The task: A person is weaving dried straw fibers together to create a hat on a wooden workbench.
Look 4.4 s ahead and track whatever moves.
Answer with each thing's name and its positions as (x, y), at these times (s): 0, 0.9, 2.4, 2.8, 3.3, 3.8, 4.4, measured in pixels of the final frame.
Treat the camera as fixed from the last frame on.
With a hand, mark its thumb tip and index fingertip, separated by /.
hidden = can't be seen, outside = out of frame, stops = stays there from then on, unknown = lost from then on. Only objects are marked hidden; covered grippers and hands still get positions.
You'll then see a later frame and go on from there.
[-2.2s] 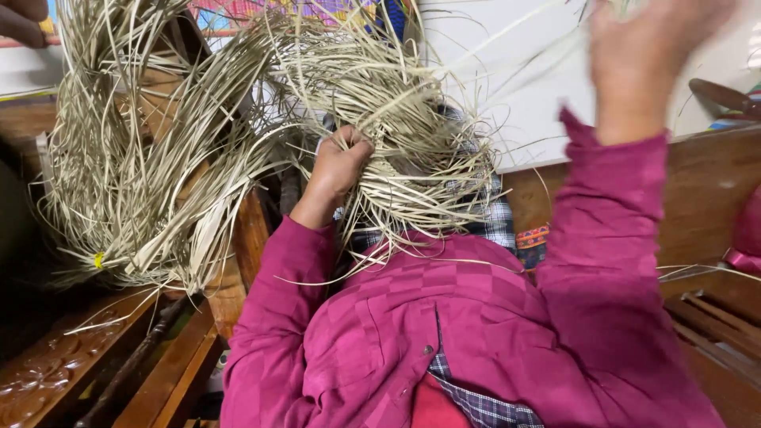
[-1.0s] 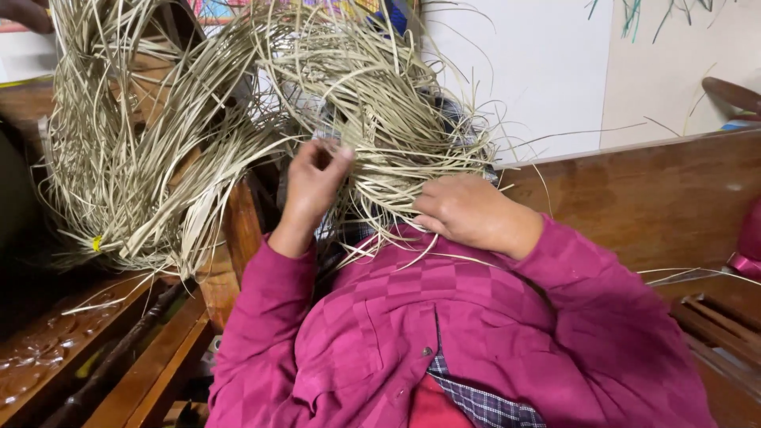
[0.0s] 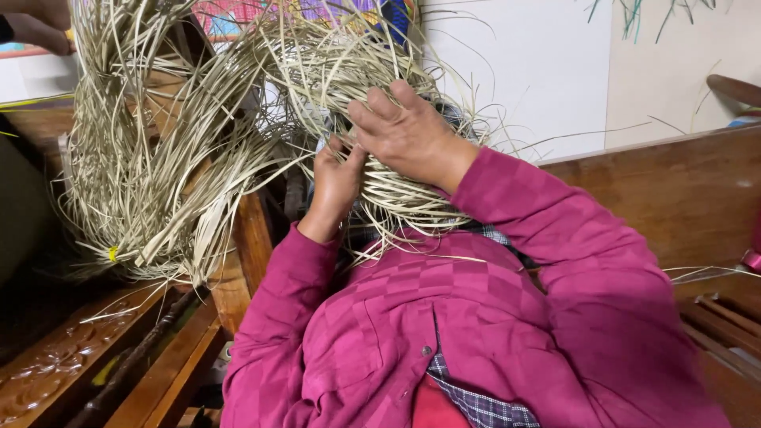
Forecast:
partly woven straw hat: (380, 125) (389, 134) (378, 140) (373, 140) (374, 140) (370, 140) (362, 142)
left hand: (371, 138)/(371, 139) (373, 138)/(368, 140) (352, 173)/(352, 182) (354, 178)/(358, 183) stops
right hand: (360, 135)/(364, 129) (483, 177)/(483, 166) (385, 187)/(381, 179) (384, 187)/(380, 178) (382, 186)/(381, 179) (348, 184)/(347, 182) (352, 209)/(357, 202)

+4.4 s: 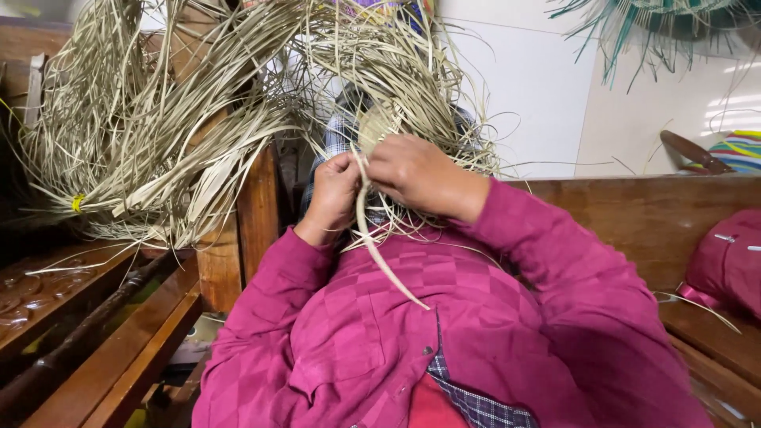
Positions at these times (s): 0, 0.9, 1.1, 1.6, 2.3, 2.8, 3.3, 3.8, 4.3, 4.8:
partly woven straw hat: (388, 121) (404, 125) (398, 128) stops
left hand: (370, 163)/(370, 160) (364, 151)/(369, 153) (367, 152)/(369, 156) (369, 151)/(373, 156) (367, 153)/(372, 157) (372, 154)/(373, 157) (375, 154)/(376, 158) (372, 149)/(372, 159) (373, 148)/(374, 152) (373, 141)/(374, 145)
right hand: (370, 184)/(376, 178) (384, 147)/(376, 149) (390, 170)/(392, 173) (385, 162)/(391, 162) (382, 156)/(384, 166) (368, 146)/(372, 145) (359, 151)/(363, 143) (395, 169)/(397, 165) (395, 166)/(404, 164) (392, 159)/(396, 160)

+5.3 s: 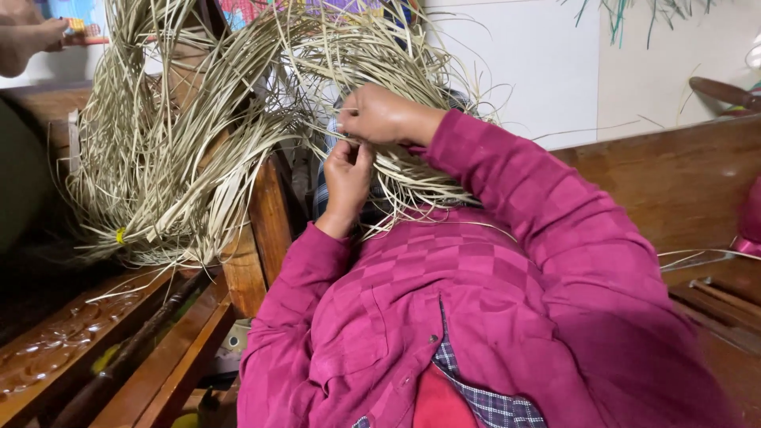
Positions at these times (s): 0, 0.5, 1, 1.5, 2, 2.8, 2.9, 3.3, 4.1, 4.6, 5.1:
left hand: (366, 142)/(367, 147) (366, 135)/(364, 145) (375, 136)/(370, 147) (369, 135)/(370, 143) (369, 140)/(369, 142) (367, 132)/(377, 139) (367, 138)/(372, 140) (364, 137)/(370, 144) (373, 133)/(370, 145) (369, 130)/(375, 134) (371, 131)/(370, 142)
right hand: (341, 131)/(344, 136) (359, 142)/(365, 136) (377, 155)/(377, 151) (387, 157)/(396, 153) (351, 127)/(357, 125) (367, 134)/(359, 126) (375, 139)/(369, 130) (363, 138)/(360, 128) (389, 147)/(397, 144) (379, 135)/(372, 133) unknown

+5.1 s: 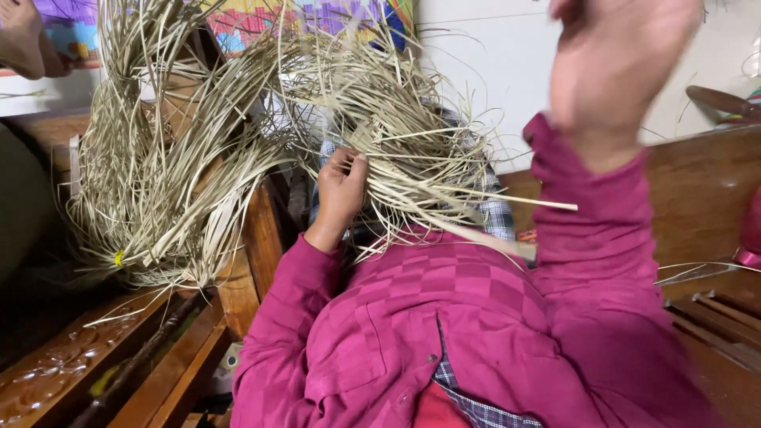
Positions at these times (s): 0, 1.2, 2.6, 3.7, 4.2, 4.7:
left hand: (363, 155)/(362, 167) (383, 141)/(376, 140) (381, 153)/(375, 154) (377, 154)/(373, 153) (318, 124)/(315, 129) (381, 165)/(361, 157)

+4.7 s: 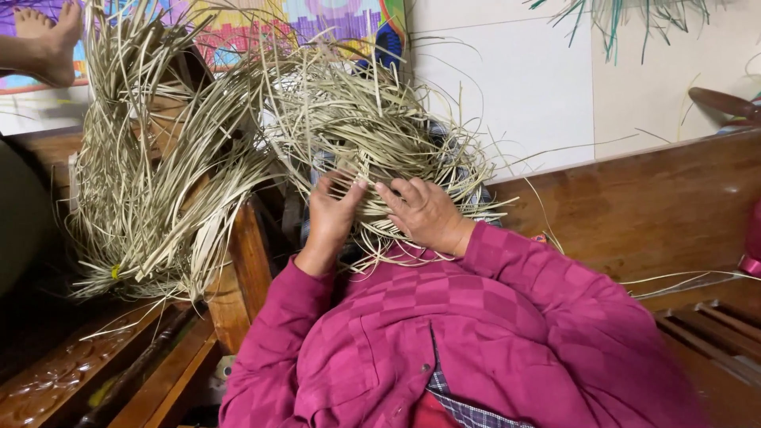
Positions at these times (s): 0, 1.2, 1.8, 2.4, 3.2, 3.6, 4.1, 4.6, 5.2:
partly woven straw hat: (375, 164) (374, 162) (379, 160) (374, 158) (368, 142) (371, 143) (371, 142) stops
left hand: (365, 180)/(346, 171) (357, 161)/(356, 167) (358, 164)/(357, 167) (362, 168)/(358, 168) (356, 156)/(355, 157) stops
right hand: (389, 214)/(375, 186) (427, 227)/(413, 208) (524, 217)/(523, 197) (379, 210)/(371, 190) (379, 145)/(369, 123) (378, 176)/(380, 168) (384, 138)/(383, 139) (393, 138)/(389, 134) (366, 150)/(354, 149)

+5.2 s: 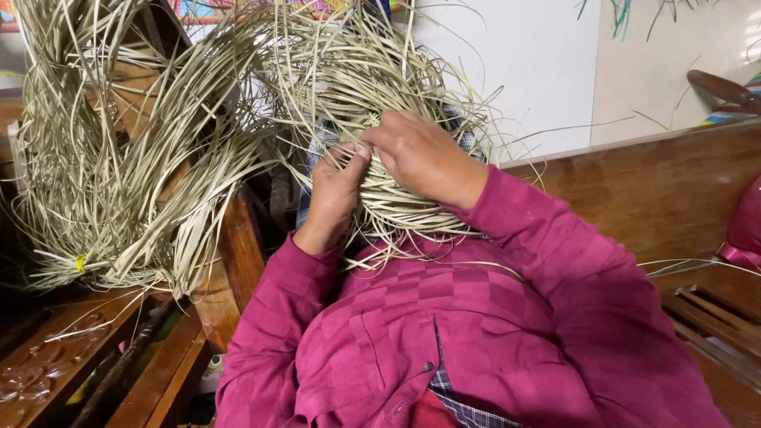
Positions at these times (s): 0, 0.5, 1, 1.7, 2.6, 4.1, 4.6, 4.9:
partly woven straw hat: (378, 128) (377, 130) (377, 140) (375, 146) (378, 143) (375, 148) (378, 143) (383, 140)
left hand: (370, 146)/(368, 146) (374, 145)/(370, 145) (361, 133)/(364, 148) (357, 185)/(352, 191) (359, 178)/(356, 183) (346, 188)/(348, 198) (334, 187)/(335, 196) (335, 191)/(340, 183)
right hand: (381, 144)/(366, 141) (374, 143)/(381, 144) (338, 276)/(325, 264) (325, 308)/(317, 294) (385, 179)/(399, 170) (378, 198)/(374, 190) (399, 165)/(388, 156) (397, 165)/(389, 155)

